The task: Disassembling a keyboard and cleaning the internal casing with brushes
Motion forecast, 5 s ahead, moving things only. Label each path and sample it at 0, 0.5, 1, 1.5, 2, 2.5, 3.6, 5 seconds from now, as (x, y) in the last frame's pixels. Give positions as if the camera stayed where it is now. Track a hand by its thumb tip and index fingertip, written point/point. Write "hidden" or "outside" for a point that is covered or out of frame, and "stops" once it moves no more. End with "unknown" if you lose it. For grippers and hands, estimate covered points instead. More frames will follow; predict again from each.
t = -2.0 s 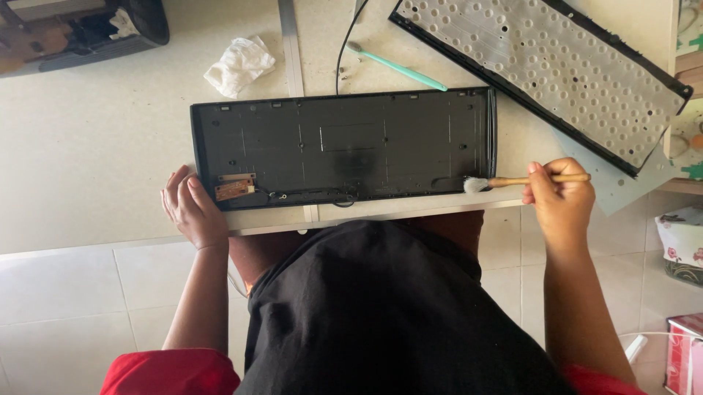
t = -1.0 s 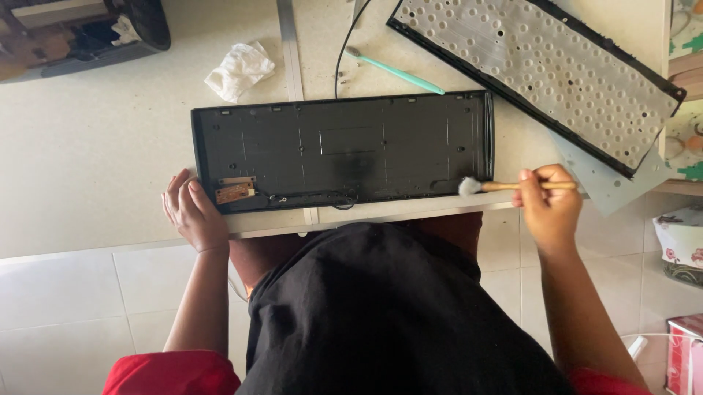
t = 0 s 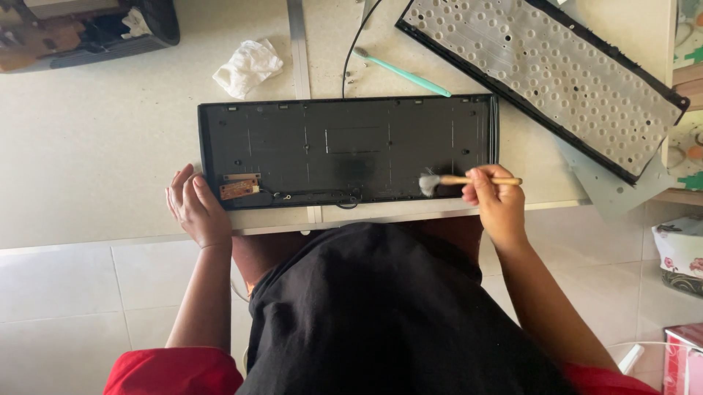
wooden-handled soft brush: (470, 181) (513, 165) (503, 171) (520, 167) (517, 115) (487, 141) (506, 108) (505, 119)
right hand: (477, 169)/(472, 176) (513, 158)/(515, 163) (500, 162)/(495, 168) (512, 160)/(519, 164) (511, 115)/(512, 112) (493, 144)/(483, 136) (516, 103)/(505, 100) (507, 117)/(503, 110)

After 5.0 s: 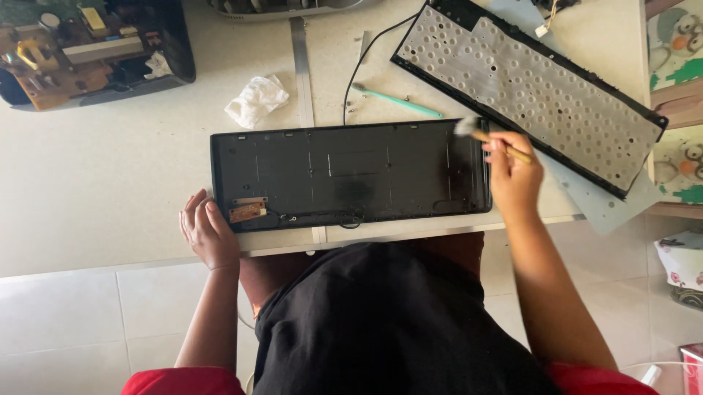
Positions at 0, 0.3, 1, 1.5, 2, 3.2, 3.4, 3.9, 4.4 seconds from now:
wooden-handled soft brush: (493, 142) (411, 179) (492, 153) (502, 169) (502, 179) (449, 191) (449, 198) (411, 201) (418, 199)
right hand: (495, 139)/(491, 133) (408, 188)/(402, 175) (484, 152)/(481, 151) (490, 165)/(492, 165) (494, 173)/(493, 176) (449, 184)/(441, 187) (446, 189)/(440, 193) (408, 196)/(402, 198) (411, 198)/(408, 198)

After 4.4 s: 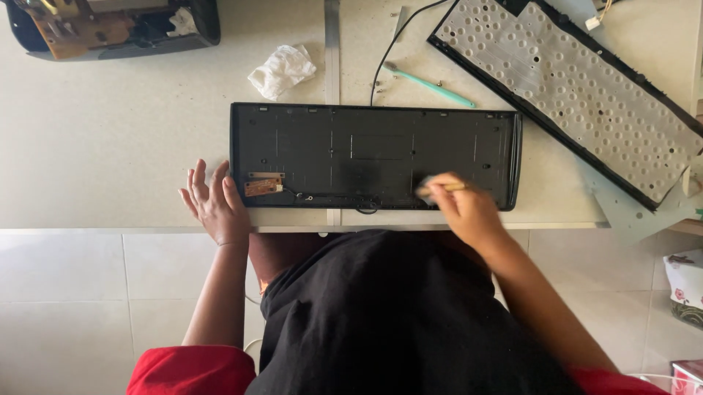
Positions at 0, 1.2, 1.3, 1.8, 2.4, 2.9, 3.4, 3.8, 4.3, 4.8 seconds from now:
wooden-handled soft brush: (442, 189) (408, 171) (416, 154) (381, 193) (363, 203) (377, 182) (397, 173) (458, 151) (439, 166) (395, 159)
right hand: (435, 186)/(430, 186) (413, 162)/(411, 162) (413, 156)/(411, 153) (382, 189)/(380, 188) (362, 209)/(358, 208) (381, 184)/(376, 181) (406, 159)/(401, 157) (449, 151)/(454, 150) (435, 162)/(435, 162) (390, 155)/(388, 157)

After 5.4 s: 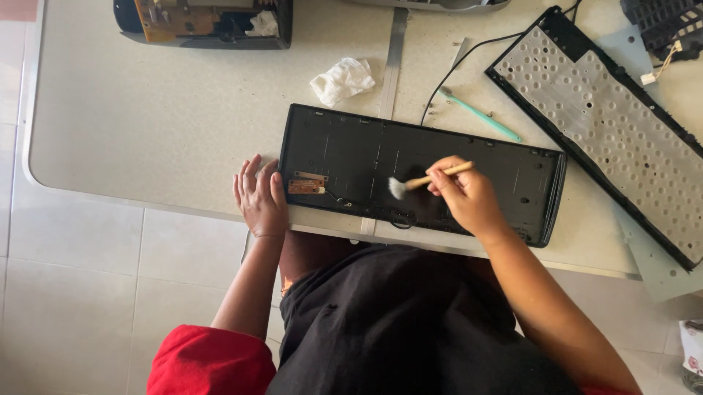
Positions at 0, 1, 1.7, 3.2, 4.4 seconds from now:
wooden-handled soft brush: (431, 178) (379, 171) (400, 173) (419, 166) (501, 175)
right hand: (428, 173)/(424, 172) (380, 172)/(375, 170) (401, 175)/(398, 169) (413, 174)/(416, 169) (494, 184)/(493, 174)

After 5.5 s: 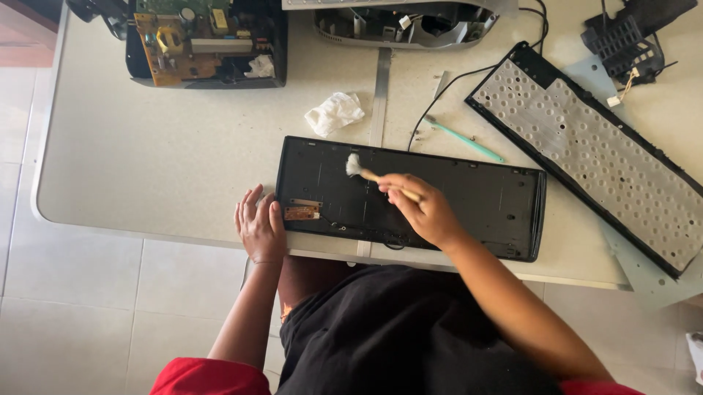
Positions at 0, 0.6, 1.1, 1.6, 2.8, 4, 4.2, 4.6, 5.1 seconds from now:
wooden-handled soft brush: (383, 182) (393, 206) stops
mint green toothbrush: (465, 140) (459, 138) (486, 181) (479, 170) (489, 174) (535, 202) (539, 199) (549, 214) (543, 260)
left hand: (276, 204)/(274, 195) (275, 204)/(272, 197) (280, 203)/(273, 183) (284, 202)/(278, 186) (280, 201)/(277, 188) (271, 202)/(269, 191) (272, 206)/(268, 191) (413, 253)/(424, 226) (416, 241)/(421, 220)
right hand: (389, 193)/(377, 181) (455, 138)/(459, 132) (484, 183)/(487, 179) (477, 173)/(479, 169) (487, 176)/(490, 172) (537, 206)/(538, 199) (539, 205)/(539, 196) (545, 218)/(546, 204) (541, 270)/(539, 254)

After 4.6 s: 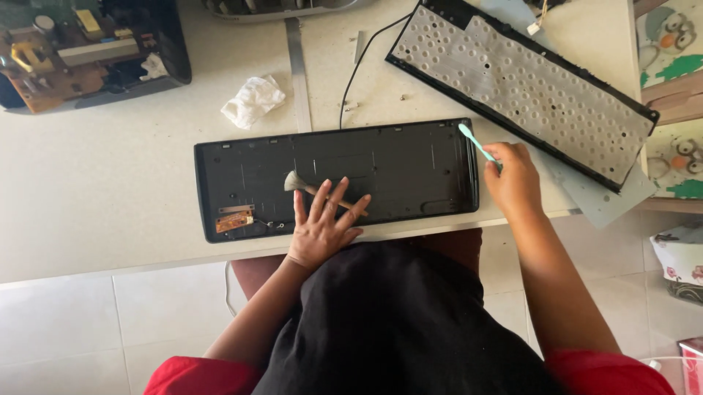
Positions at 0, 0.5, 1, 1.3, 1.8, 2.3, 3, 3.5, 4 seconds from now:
mint green toothbrush: (490, 158) (492, 205) (506, 219) (457, 222) (471, 194) (419, 202) (456, 197) (453, 197) (401, 187)
left hand: (363, 228)/(367, 198) (365, 214)/(365, 193) (366, 214)/(361, 194) (364, 214)/(362, 191) (365, 216)/(354, 179) (364, 217)/(353, 178) (355, 219)/(335, 180) (199, 202)/(196, 191) (210, 198)/(205, 196)
right hand: (489, 163)/(486, 148) (493, 215)/(489, 199) (511, 228)/(501, 217) (460, 229)/(455, 217) (452, 199)/(448, 196) (406, 207)/(404, 206) (437, 204)/(434, 204) (439, 201)/(429, 199) (392, 193)/(378, 190)

